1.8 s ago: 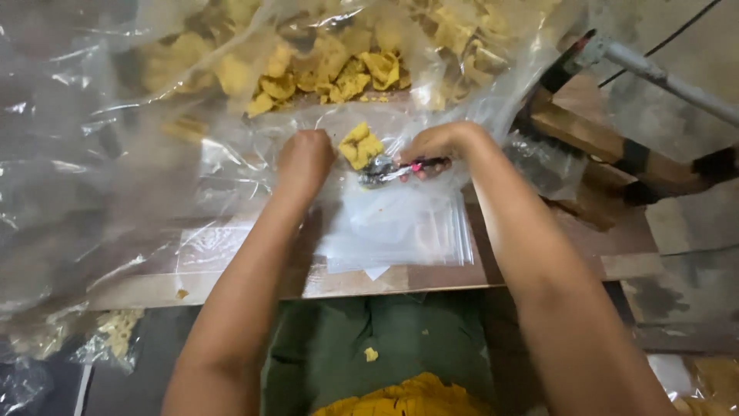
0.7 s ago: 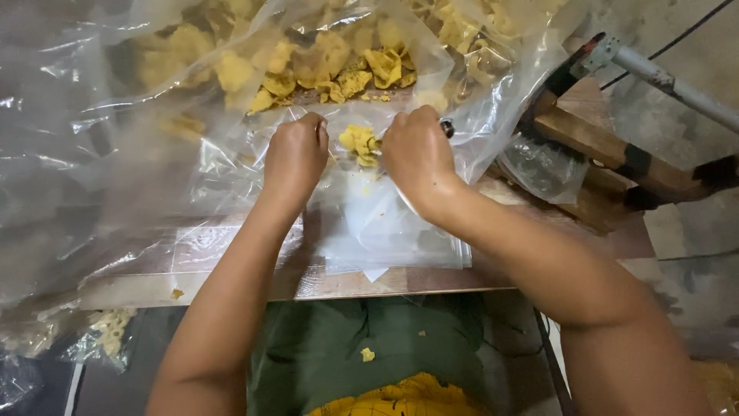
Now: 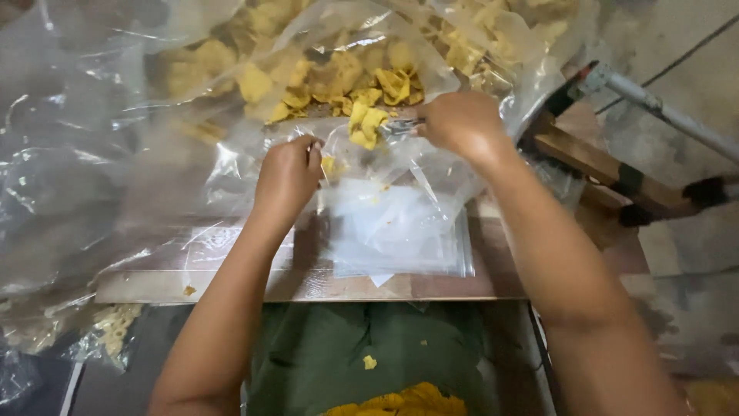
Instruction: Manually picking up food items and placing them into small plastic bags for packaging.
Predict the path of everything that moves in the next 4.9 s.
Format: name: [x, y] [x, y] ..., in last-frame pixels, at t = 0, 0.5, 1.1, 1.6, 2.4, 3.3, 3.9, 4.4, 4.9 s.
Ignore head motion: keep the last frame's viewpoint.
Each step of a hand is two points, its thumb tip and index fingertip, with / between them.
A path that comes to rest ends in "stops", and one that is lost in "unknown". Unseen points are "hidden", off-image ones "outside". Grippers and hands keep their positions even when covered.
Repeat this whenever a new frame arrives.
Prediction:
metal tongs with pink band: [404, 125] [284, 104] hidden hidden [313, 90] [401, 141] [434, 162] [420, 128] [446, 97]
small clear plastic bag: [324, 185] [312, 222] [291, 219] [288, 218] [308, 217] [358, 187] [368, 180] [351, 164] [345, 158]
broad yellow chip: hidden hidden hidden hidden [293, 102] [369, 144] [404, 146] [391, 138] [391, 138]
left hand: [316, 149]/[322, 150] [305, 198]/[318, 190] [275, 198]/[292, 188] [274, 199]/[291, 189] [294, 193]/[310, 185] [347, 155]/[354, 148] [357, 143]/[357, 132] [341, 138]/[353, 128] [332, 133]/[344, 122]
right hand: [418, 134]/[424, 132] [295, 110]/[302, 115] [246, 82]/[272, 87] [282, 69]/[316, 68] [316, 96]/[344, 57] [407, 156]/[413, 145] [450, 169]/[440, 158] [425, 136]/[438, 112] [451, 110]/[455, 99]

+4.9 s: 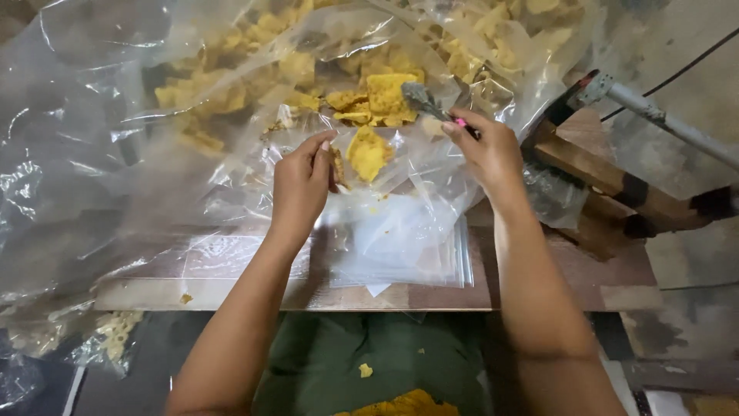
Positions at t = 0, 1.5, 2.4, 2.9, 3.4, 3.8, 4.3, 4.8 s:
metal tongs with pink band: [441, 112] [433, 127] [426, 164] [418, 86] [386, 106] [400, 124] [379, 119] [382, 101]
small clear plastic bag: [338, 173] [338, 154] [351, 150] [313, 169] [319, 202] [334, 210] [302, 220] [323, 227]
broad yellow chip: [368, 154] [358, 108] [369, 139] hidden hidden hidden hidden hidden
left hand: [324, 148]/[337, 137] [320, 121]/[329, 104] [338, 139]/[326, 96] [327, 182]/[305, 147] [332, 223]/[309, 184] [345, 229]/[333, 185] [316, 242]/[294, 211] [333, 253]/[310, 214]
right hand: [446, 125]/[450, 113] [448, 162]/[450, 145] [445, 171]/[445, 153] [433, 111]/[440, 76] [406, 123]/[405, 105] [429, 144]/[423, 119] [392, 133]/[403, 131] [412, 121]/[407, 105]

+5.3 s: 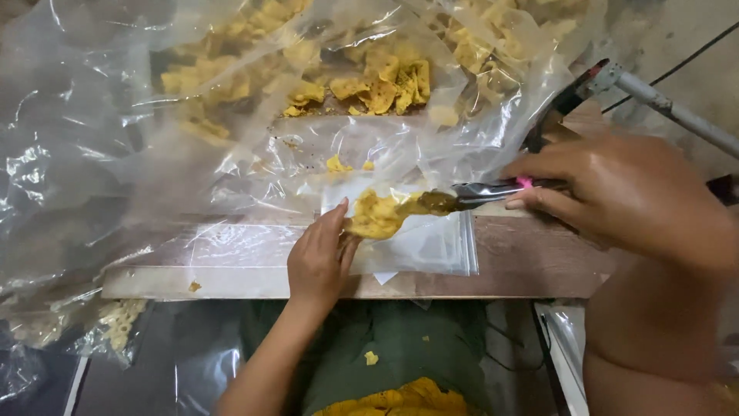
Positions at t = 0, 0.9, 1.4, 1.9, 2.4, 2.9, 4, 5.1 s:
metal tongs with pink band: [491, 192] [529, 242] [537, 255] stops
small clear plastic bag: [372, 217] [349, 208] [463, 263] [473, 273] [500, 257] [518, 254] [537, 233] [562, 233]
left hand: [356, 235]/[345, 206] [363, 230]/[337, 176] [468, 290]/[460, 232] [481, 239]/[477, 220] [491, 213]/[500, 210] [516, 199]/[526, 190] [530, 205]/[533, 201] [547, 220]/[551, 206]
right hand: [526, 193]/[509, 179] [528, 270]/[546, 236] [486, 255]/[499, 244] [594, 244]/[587, 208] [520, 239]/[523, 236] [561, 232]/[556, 230] [545, 255]/[556, 232] [624, 219]/[602, 207]

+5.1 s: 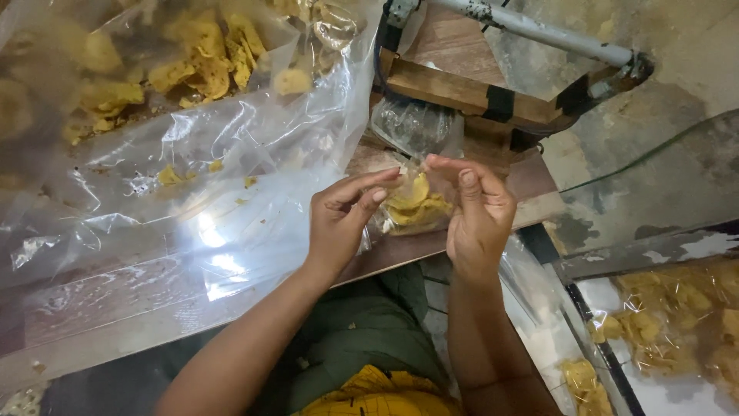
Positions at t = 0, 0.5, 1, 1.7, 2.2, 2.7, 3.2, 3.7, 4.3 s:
small clear plastic bag: [412, 201] [429, 190] [443, 152] [486, 100] [487, 97] [444, 166] [325, 224] [286, 274] [269, 268]
left hand: [389, 191]/[392, 173] [416, 179]/[423, 169] [408, 124]/[423, 112] [453, 33]/[457, 39] [452, 24]/[454, 30] [433, 135]/[434, 132] [277, 190]/[280, 195] [296, 257]/[282, 211] [273, 231]/[275, 218]
right hand: [471, 167]/[449, 158] [465, 172]/[460, 176] [507, 134]/[500, 113] [560, 62]/[552, 73] [561, 56]/[552, 64] [437, 128]/[435, 118] [401, 163]/[398, 175] [311, 258]/[323, 215] [298, 243]/[298, 215]

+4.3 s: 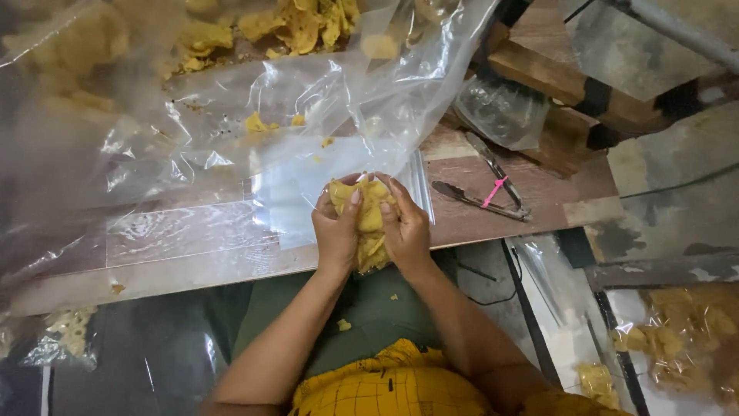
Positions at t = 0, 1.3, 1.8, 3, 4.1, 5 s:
small clear plastic bag: [365, 220] [643, 357] [682, 348] hidden hidden hidden
small clear plastic bag: hidden hidden [346, 190] [346, 190] [375, 201] [390, 169]
left hand: [359, 188]/[355, 177] [373, 201]/[382, 198] [370, 201]/[381, 198] [372, 201]/[385, 199] [319, 216]/[327, 213] [329, 146]/[339, 149]
right hand: [384, 203]/[384, 176] [642, 354]/[627, 347] [449, 291]/[441, 266] [369, 230]/[366, 229] [442, 147]/[437, 159] [448, 134]/[446, 130]

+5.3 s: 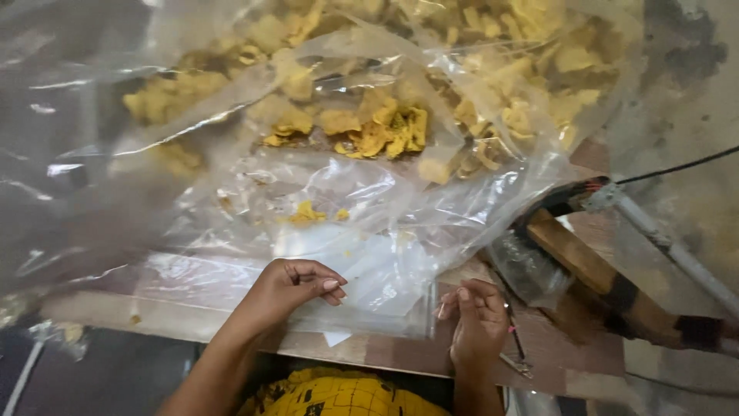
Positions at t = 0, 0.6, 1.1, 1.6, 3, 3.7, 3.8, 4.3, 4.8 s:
metal tongs with pink band: [514, 341] [514, 341] [514, 341] [514, 341] [486, 323] [455, 221] [422, 163] [410, 158] [447, 139]
small clear plastic bag: [390, 303] [307, 328] [283, 354] [339, 352] [284, 332] [266, 337] [265, 339] [276, 313] [362, 191]
square yellow chip: hidden hidden hidden hidden hidden hidden [351, 142] [360, 164] [364, 160]
left hand: [337, 284]/[345, 285] [226, 336]/[238, 335] [221, 335]/[229, 342] [330, 343]/[320, 347] [271, 321]/[289, 310] [252, 315]/[274, 301] [241, 326]/[265, 309] [242, 307]/[256, 281] [362, 160]/[362, 171]
right hand: [464, 291]/[463, 285] [378, 299]/[376, 294] [365, 299]/[390, 264] [369, 360]/[371, 344] [467, 338]/[512, 306] [459, 245]/[474, 199] [434, 180]/[437, 160] [426, 175]/[428, 169] [467, 167]/[478, 137]

